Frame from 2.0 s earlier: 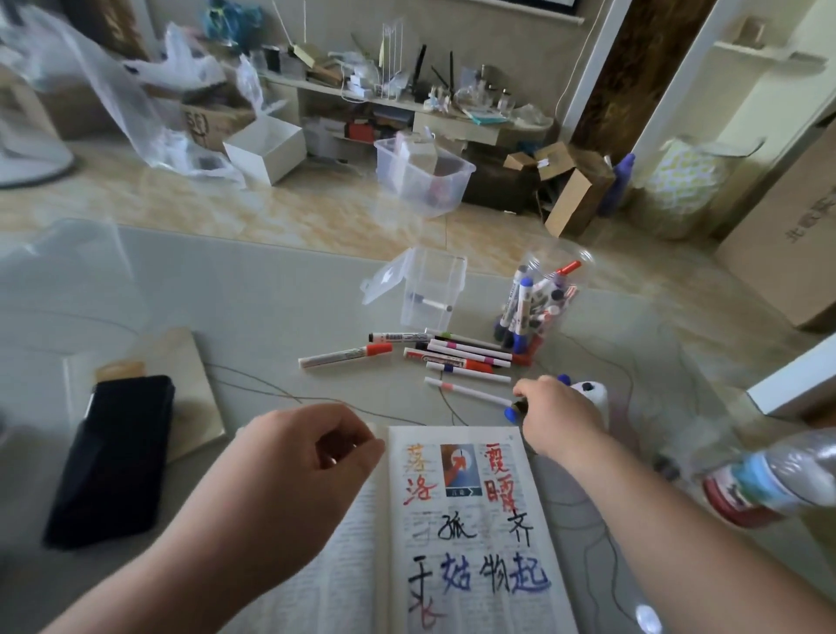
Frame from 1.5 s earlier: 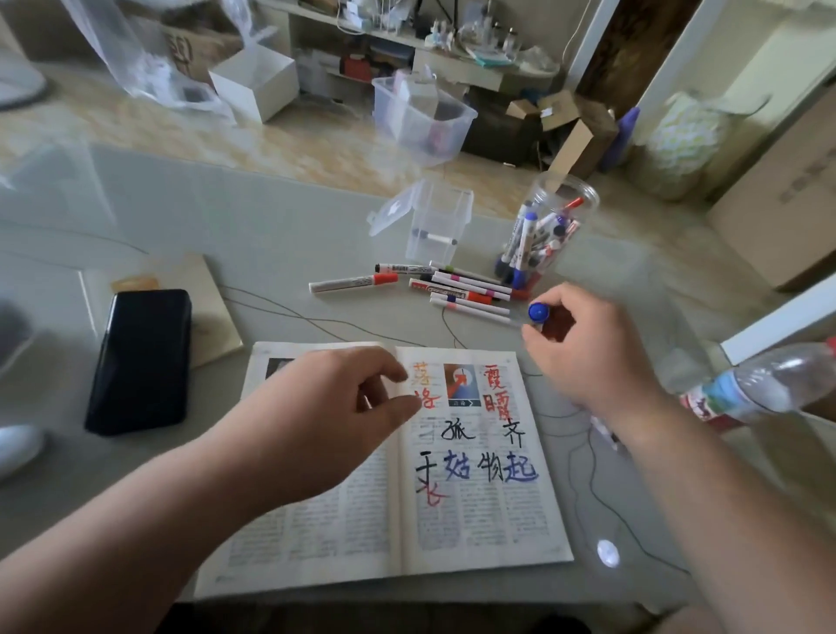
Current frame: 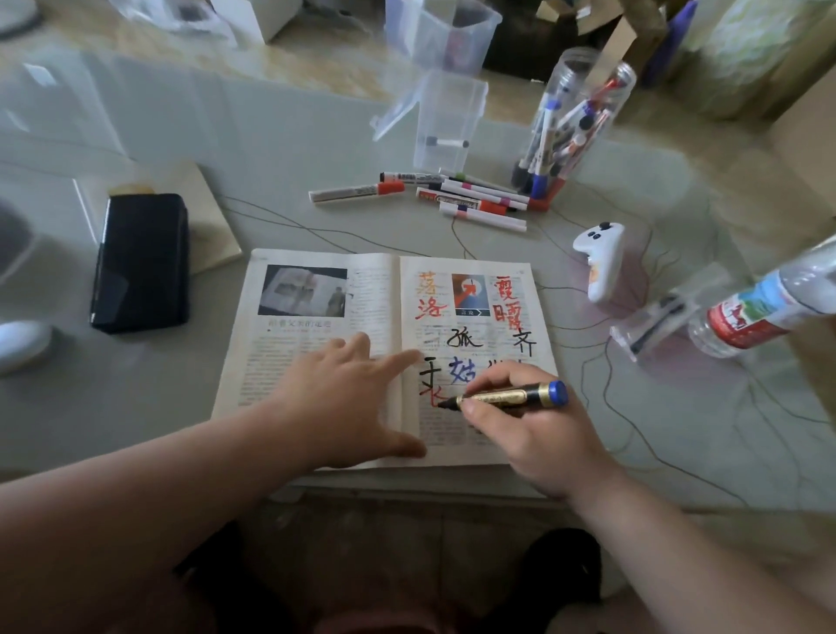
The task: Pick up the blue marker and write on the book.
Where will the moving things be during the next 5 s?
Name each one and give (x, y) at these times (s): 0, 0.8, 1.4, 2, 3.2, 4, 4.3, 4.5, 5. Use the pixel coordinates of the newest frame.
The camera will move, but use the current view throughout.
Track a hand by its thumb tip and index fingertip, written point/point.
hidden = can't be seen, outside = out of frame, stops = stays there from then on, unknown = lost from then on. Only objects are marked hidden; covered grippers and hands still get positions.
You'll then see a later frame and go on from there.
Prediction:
black and gold marker with blue ends: (507, 397) (475, 409) (473, 410) (473, 412) (492, 402) (511, 358) (528, 324) (512, 333) (496, 333)
left hand: (437, 446)/(425, 336) (436, 459)/(423, 333) (435, 461)/(423, 332) (435, 460)/(422, 334) (435, 458)/(423, 334) (483, 458)/(456, 298) (488, 464)/(456, 270) (497, 477)/(474, 288) (467, 390)/(464, 351)
right hand: (462, 402)/(467, 399) (442, 426)/(452, 427) (440, 419)/(448, 420) (445, 423)/(455, 425) (458, 410)/(467, 414) (472, 370)/(477, 374) (496, 349)/(485, 346) (480, 358)/(474, 354) (460, 375)/(450, 366)

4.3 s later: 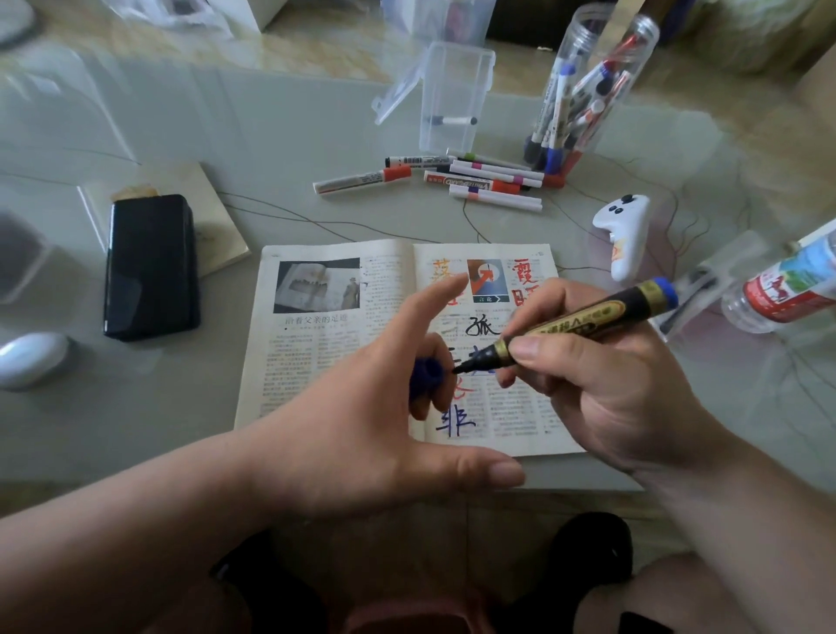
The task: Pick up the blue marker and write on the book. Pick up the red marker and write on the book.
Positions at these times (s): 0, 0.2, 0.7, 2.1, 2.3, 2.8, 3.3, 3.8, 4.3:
black and gold marker with blue ends: (570, 325) (559, 335) (535, 338) (511, 239) (563, 164) outside (612, 60) stops
blue marker cap: (426, 376) (434, 383) (441, 381) (431, 214) (485, 146) (610, 1) hidden hidden hidden
white marker with red label and red cap: (472, 183) (472, 183) (472, 183) (472, 183) (472, 183) (472, 183) (472, 183) (450, 168) (430, 147)
left hand: (521, 470)/(474, 259) (531, 484)/(495, 278) (492, 389)/(486, 346) (432, 110)/(421, 160) (478, 71)/(467, 88) (471, 59)/(475, 61) (407, 62)/(407, 60) (362, 119)/(359, 120) (357, 172)/(349, 187)
right hand: (522, 343)/(509, 340) (505, 355)/(498, 349) (483, 371)/(472, 363) (538, 235)/(535, 224) (584, 137)/(587, 130) outside (636, 34)/(640, 13) (462, 175)/(456, 167) (436, 154)/(432, 154)

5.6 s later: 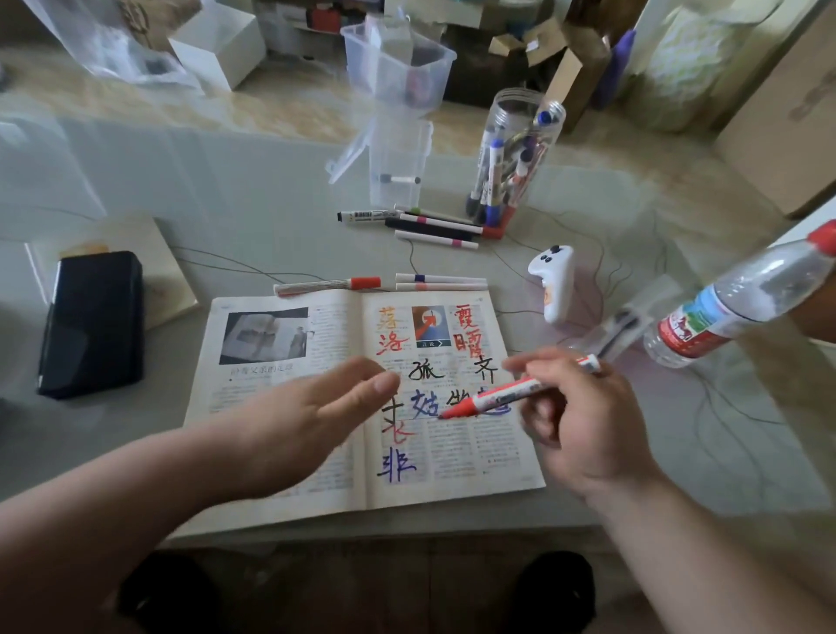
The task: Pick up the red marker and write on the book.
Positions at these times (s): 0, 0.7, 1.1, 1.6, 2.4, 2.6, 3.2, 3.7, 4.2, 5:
white marker with red label and red cap: (520, 388) (463, 386) (466, 395) (462, 400) (467, 399) (465, 395) (469, 393) (478, 387) (476, 387) (483, 384)
left hand: (400, 371)/(409, 382) (398, 474)/(401, 360) (395, 488)/(398, 358) (392, 490)/(396, 359) (393, 489)/(396, 360) (392, 489)/(396, 360) (388, 488)/(390, 362) (394, 488)/(397, 360) stops
right hand: (527, 367)/(503, 369) (443, 402)/(439, 401) (439, 413)/(447, 415) (437, 419)/(446, 421) (439, 424)/(456, 429) (443, 417)/(455, 424) (445, 415)/(459, 420) (451, 408)/(465, 414) (451, 407)/(465, 413) (459, 408)/(473, 413)

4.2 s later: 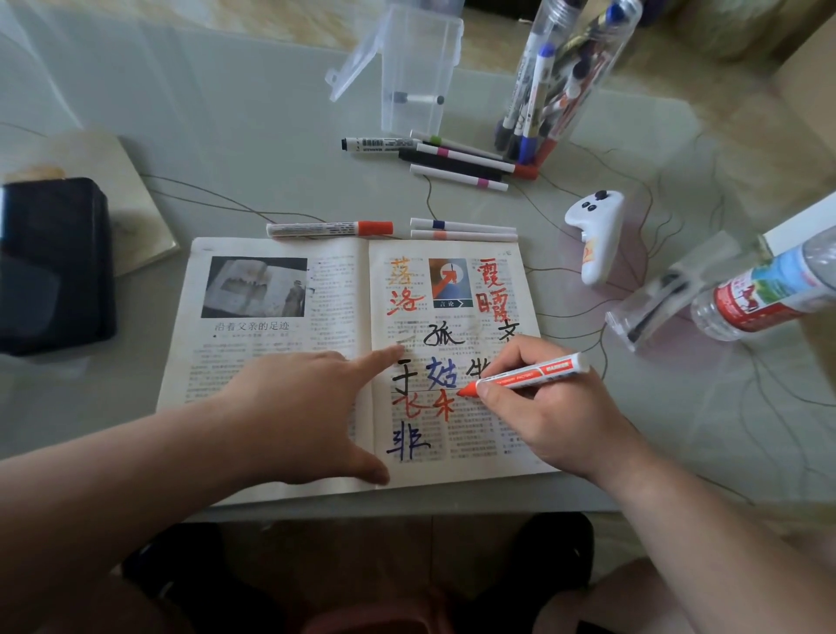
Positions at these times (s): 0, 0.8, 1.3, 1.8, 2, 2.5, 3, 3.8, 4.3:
white marker with red label and red cap: (522, 376) (528, 371) (521, 379) (520, 326) (508, 332) (469, 336) (452, 355) (508, 250) (531, 138)
red marker cap: hidden hidden hidden (381, 365) (380, 371) (383, 345) (377, 340) (407, 235) (446, 161)
left hand: (408, 475)/(413, 326) (408, 475)/(415, 329) (408, 479)/(417, 332) (414, 418)/(432, 243) (407, 427)/(438, 245) (407, 382)/(418, 331) (378, 286)/(387, 329) (421, 187)/(414, 243) (406, 142)/(318, 216)
right hand: (475, 384)/(493, 391) (484, 383)/(501, 391) (476, 389)/(494, 397) (486, 328)/(473, 329) (472, 336)/(473, 340) (448, 341)/(435, 331) (439, 365)/(438, 346) (504, 251)/(499, 236) (554, 59)/(553, 75)

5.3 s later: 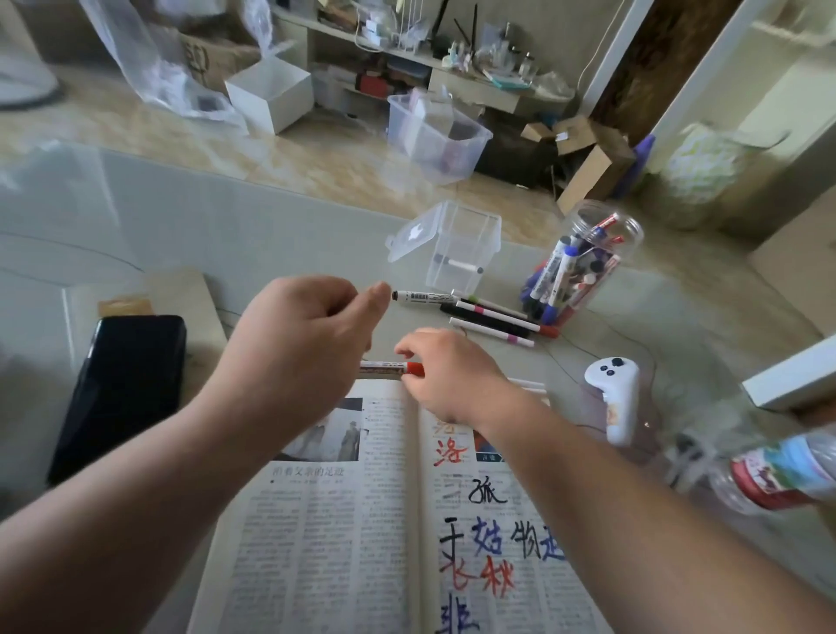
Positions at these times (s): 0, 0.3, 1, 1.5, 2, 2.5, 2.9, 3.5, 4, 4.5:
white and red whiteboard marker: (385, 369) (380, 358) (590, 606) outside (591, 627) (573, 624) (572, 617) (572, 619) (586, 612) (589, 610)
left hand: (382, 278)/(354, 346) (351, 292)/(327, 355) (522, 610)/outside outside/(571, 579) outside/(475, 519) outside/(467, 512) stops
right hand: (407, 365)/(394, 348) (406, 363)/(391, 355) (568, 598)/(548, 593) (653, 594)/outside (541, 631)/(542, 627) (517, 625)/(530, 629) (520, 620)/(531, 624) (520, 622)/(539, 633) (527, 607)/(548, 620) (529, 607)/(549, 617)

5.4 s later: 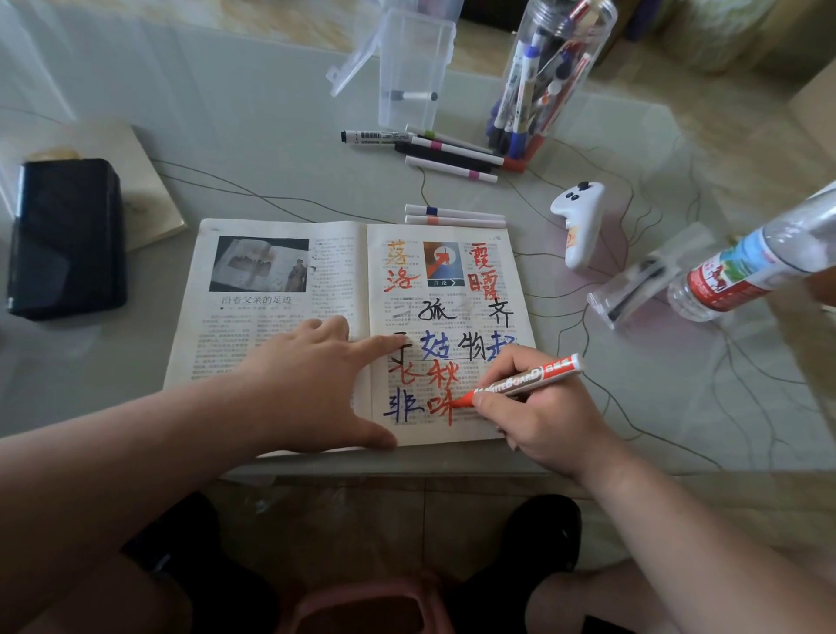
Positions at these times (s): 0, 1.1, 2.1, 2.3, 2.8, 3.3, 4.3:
white and red whiteboard marker: (519, 383) (533, 378) (529, 319) (505, 297) (448, 300) (405, 321) (500, 113)
red marker cap: hidden hidden hidden (366, 331) (356, 317) (323, 306) hidden
left hand: (409, 438)/(412, 322) (410, 440)/(414, 323) (424, 396)/(425, 250) (389, 395)/(418, 249) (384, 331)/(389, 299) (345, 231)/(322, 300) (449, 113)/(423, 134)
right hand: (473, 394)/(485, 398) (481, 395)/(500, 398) (501, 317)/(471, 321) (470, 305)/(466, 303) (430, 312)/(413, 294) (401, 329)/(408, 325) (501, 104)/(504, 112)

